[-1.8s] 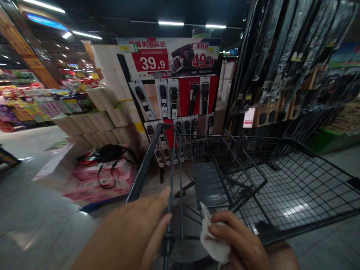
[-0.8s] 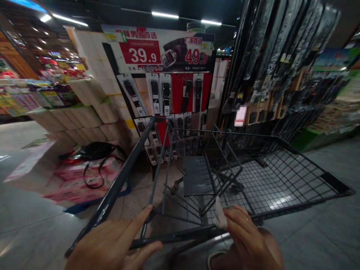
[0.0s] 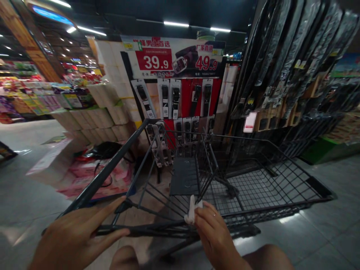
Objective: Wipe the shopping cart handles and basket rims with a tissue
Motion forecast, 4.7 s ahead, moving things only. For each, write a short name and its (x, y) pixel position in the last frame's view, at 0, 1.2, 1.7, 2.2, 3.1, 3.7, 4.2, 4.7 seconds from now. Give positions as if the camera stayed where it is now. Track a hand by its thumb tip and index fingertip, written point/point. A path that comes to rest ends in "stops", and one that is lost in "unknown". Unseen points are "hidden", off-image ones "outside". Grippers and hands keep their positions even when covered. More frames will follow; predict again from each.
black wire shopping cart: (205, 184) (202, 184) (196, 188) (190, 176) (179, 167) (178, 170) stops
crumpled white tissue: (192, 211) (257, 211) (221, 216) (203, 197) (179, 178) (234, 174) (227, 178) (212, 173)
right hand: (200, 222)/(190, 220) (263, 222)/(257, 216) (228, 225)/(221, 224) (207, 201)/(203, 202) (179, 181)/(178, 181) (236, 181)/(233, 178) (231, 181)/(226, 182) (217, 179)/(211, 177)

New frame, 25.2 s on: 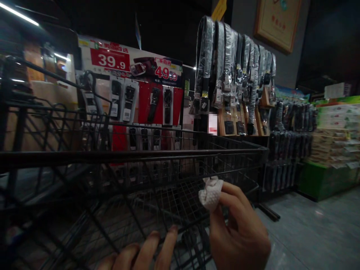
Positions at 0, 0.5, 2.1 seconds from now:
crumpled white tissue: (211, 193) (187, 189) (182, 182)
right hand: (218, 197)/(206, 197) (193, 195)/(182, 197) (186, 190)/(178, 184)

